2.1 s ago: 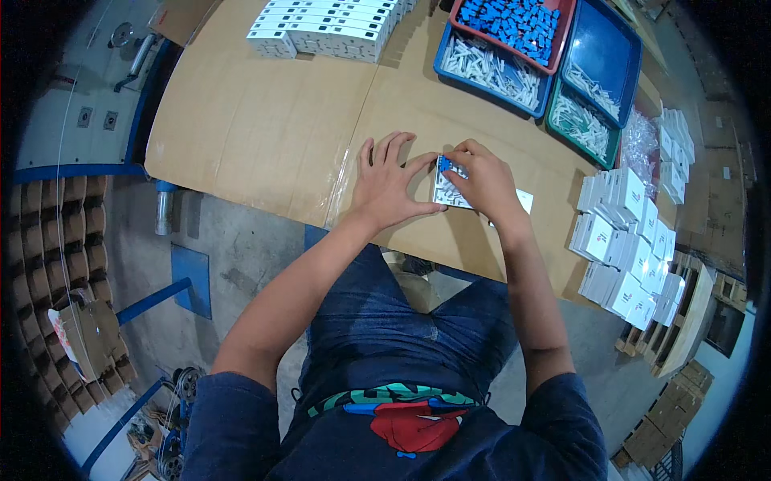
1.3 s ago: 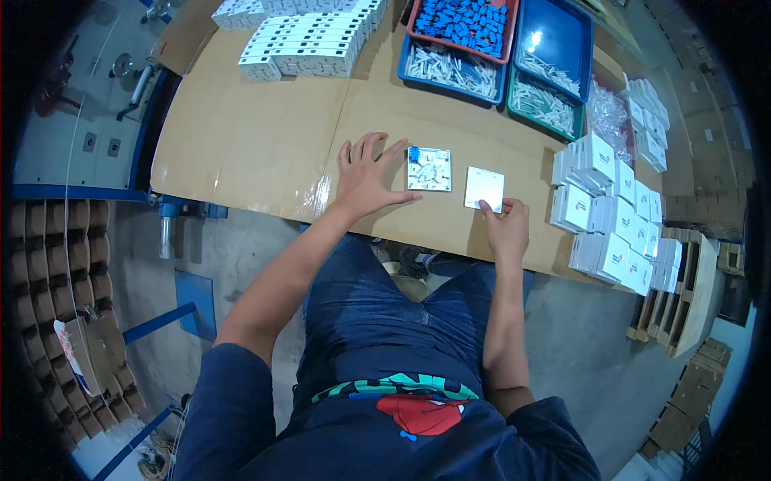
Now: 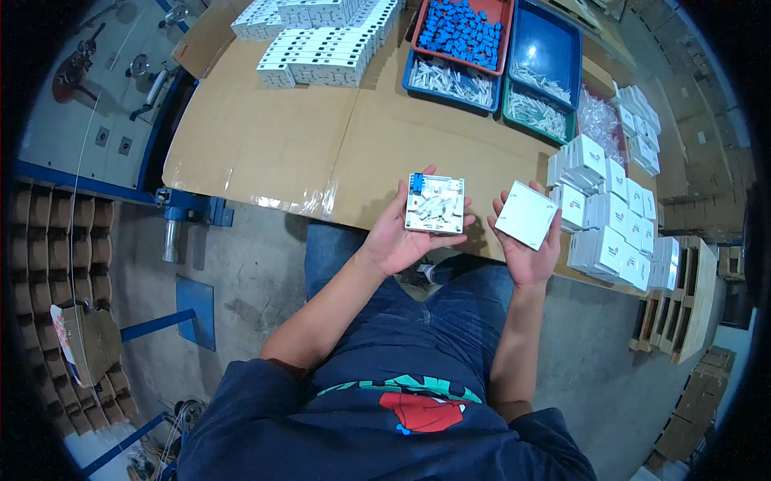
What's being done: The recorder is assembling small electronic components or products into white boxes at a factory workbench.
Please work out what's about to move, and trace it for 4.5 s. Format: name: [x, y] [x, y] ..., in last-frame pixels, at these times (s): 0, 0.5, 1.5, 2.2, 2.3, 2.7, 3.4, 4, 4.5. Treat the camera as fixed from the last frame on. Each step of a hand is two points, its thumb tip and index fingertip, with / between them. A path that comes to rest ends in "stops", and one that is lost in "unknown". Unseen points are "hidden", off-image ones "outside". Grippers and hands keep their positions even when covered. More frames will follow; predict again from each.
white plastic box base with blue connector: [435, 203] [432, 217] [437, 218] [437, 223] [436, 223] [445, 222] [452, 239] stops
white square box lid: [526, 215] [514, 214] [452, 224] [448, 231] [448, 231] [448, 232] [453, 251] [448, 244] [447, 246]
left hand: [407, 179]/[442, 167] [404, 191]/[442, 186] [422, 196]/[461, 204] [422, 203]/[458, 205] [423, 206]/[457, 206] [439, 240]/[443, 221] [440, 262]/[445, 232] [439, 247]/[437, 222] [438, 249]/[438, 225]
right hand: [563, 213]/[530, 184] [556, 212]/[512, 181] [437, 253]/[452, 189] [435, 262]/[446, 194] [434, 264]/[445, 194] [441, 258]/[474, 200] [453, 267]/[456, 235] [458, 249]/[462, 224] [457, 252]/[461, 232]

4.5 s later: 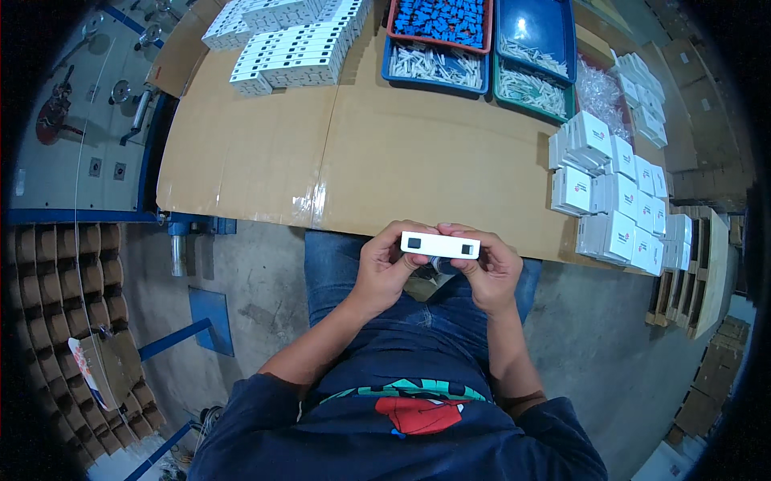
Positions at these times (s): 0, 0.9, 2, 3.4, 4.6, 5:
white plastic box base with blue connector: [440, 245] [438, 195] [322, 35] [291, 15] stops
white square box lid: [440, 251] [444, 206] [320, 41] [290, 18] stops
left hand: [429, 256]/[428, 230] [423, 205]/[428, 186] [306, 170]/[295, 158] unknown
right hand: [450, 257]/[453, 236] [446, 226]/[481, 192] [346, 49]/[353, 41] [310, 21]/[326, 17] stops

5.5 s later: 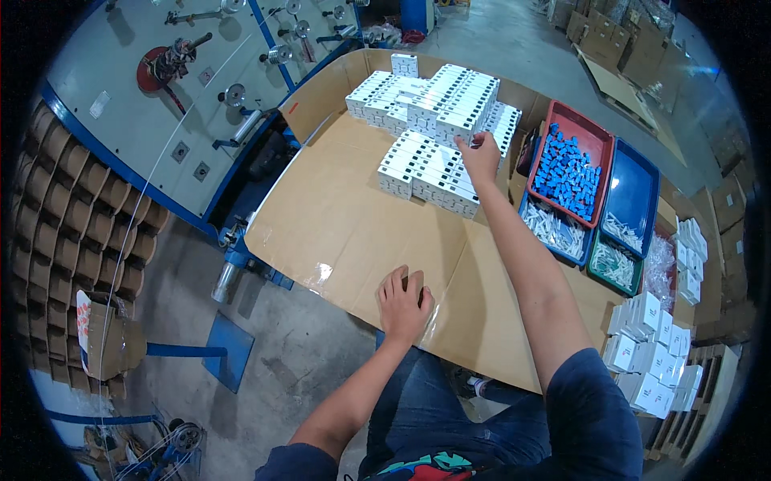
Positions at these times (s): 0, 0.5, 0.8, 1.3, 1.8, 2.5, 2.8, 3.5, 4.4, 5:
white plastic box with logo: [622, 352] [622, 352] [622, 352] [622, 352] [622, 352] [613, 365] [584, 383] [563, 381] [565, 387] [566, 389]
left hand: [425, 290]/[418, 274] [426, 290]/[415, 272] [396, 300]/[384, 286] [365, 364]/[381, 367] [397, 363]/[382, 351] [536, 383]/[538, 375] [578, 385]/[579, 348] [559, 352]/[565, 363] [566, 379]/[563, 370] [559, 385]/[562, 369]
right hand: [456, 140]/[474, 141] [496, 220]/[500, 216] [543, 339]/[543, 335] [561, 371]/[561, 366] [601, 366]/[618, 356] [597, 385]/[613, 377] [570, 407]/[588, 395] [545, 411]/[577, 384] [549, 417]/[576, 371] [559, 419]/[574, 374]

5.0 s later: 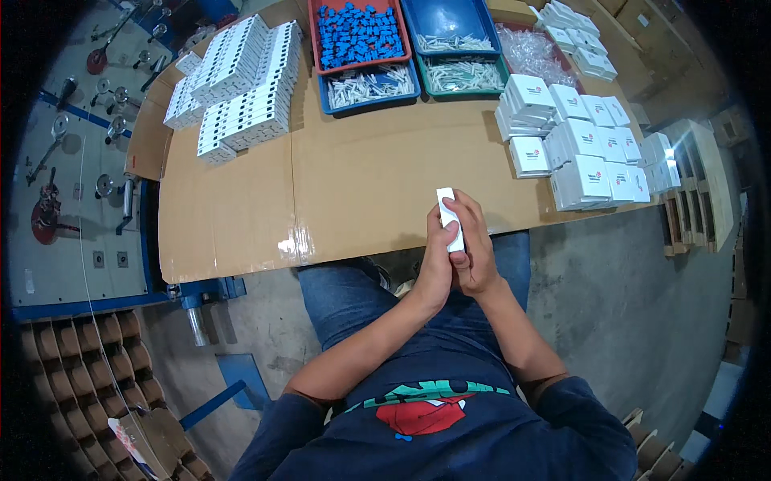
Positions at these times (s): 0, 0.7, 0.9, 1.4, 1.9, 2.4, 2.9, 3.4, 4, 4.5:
white plastic box with logo: [451, 220] [448, 222] [444, 226] [436, 243] [428, 246] [433, 254] [417, 213] [427, 222] [430, 227] [420, 218]
left hand: [446, 219]/[453, 202] [442, 222]/[441, 196] [459, 251]/[431, 184] [461, 287]/[430, 199] [438, 279]/[427, 222] [441, 277]/[433, 232] [401, 189]/[403, 164] [411, 197]/[438, 199] [413, 206]/[440, 202] [447, 239]/[403, 182]
right hand: [452, 257]/[448, 197] [467, 260]/[454, 188] [465, 235]/[454, 177] [432, 232]/[429, 193] [431, 247]/[418, 203] [447, 248]/[420, 211] [413, 262]/[422, 184] [416, 249]/[430, 196] [427, 268]/[423, 195] [454, 242]/[444, 179]

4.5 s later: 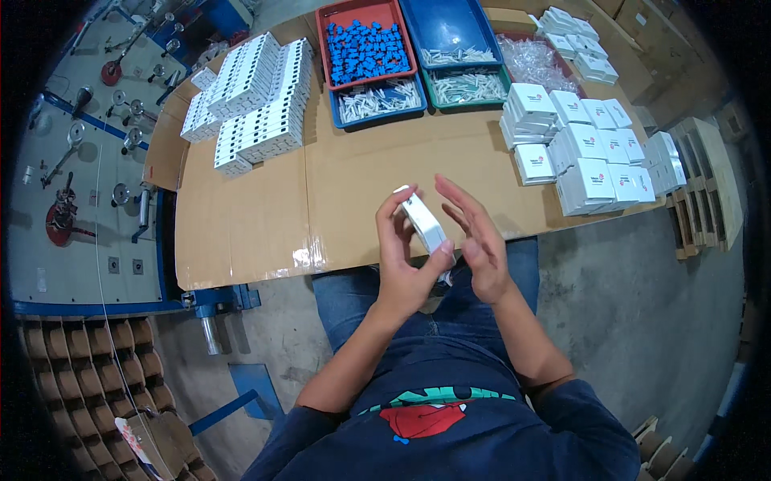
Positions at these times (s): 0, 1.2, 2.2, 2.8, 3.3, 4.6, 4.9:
white plastic box with logo: [425, 225] [420, 235] [419, 234] [404, 226] [411, 232] [410, 221] [412, 250]
left hand: [451, 245]/[409, 192] [445, 258]/[395, 200] [445, 259]/[395, 202] [434, 250]/[382, 195] [389, 214]/[405, 199] [421, 246]/[386, 186] [444, 293]/[404, 210]
right hand: [456, 245]/[447, 188] [427, 251]/[413, 207] [432, 247]/[411, 208] [433, 254]/[415, 209] [412, 283]/[415, 195] [412, 248]/[410, 185] [410, 241]/[404, 196]

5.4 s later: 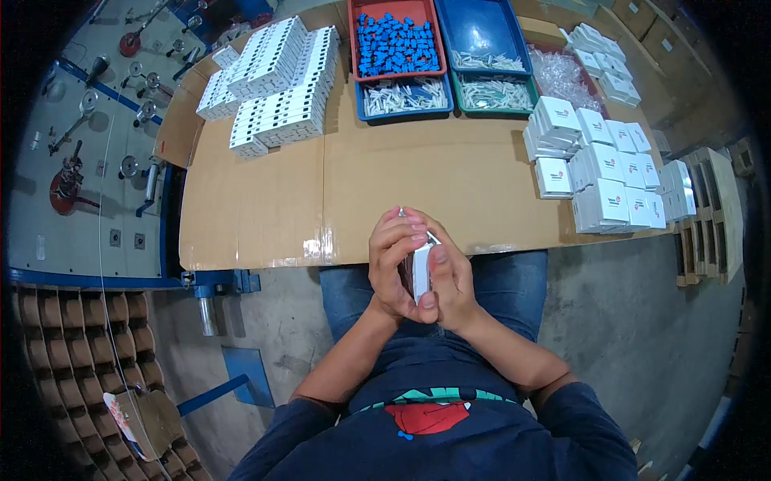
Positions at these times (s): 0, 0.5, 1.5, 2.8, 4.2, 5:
white plastic box with logo: [420, 267] [438, 230] [434, 224] [430, 230] [426, 213] [421, 224]
left hand: [438, 293]/[419, 237] [392, 242]/[398, 189] [446, 240]/[423, 187] [442, 237]/[419, 193] [404, 217]/[419, 205] [392, 203]/[434, 194]
right hand: [434, 251]/[411, 214] [428, 284]/[454, 193] [431, 268]/[440, 195] [437, 259]/[435, 204] [429, 253]/[436, 197] [413, 260]/[409, 194]

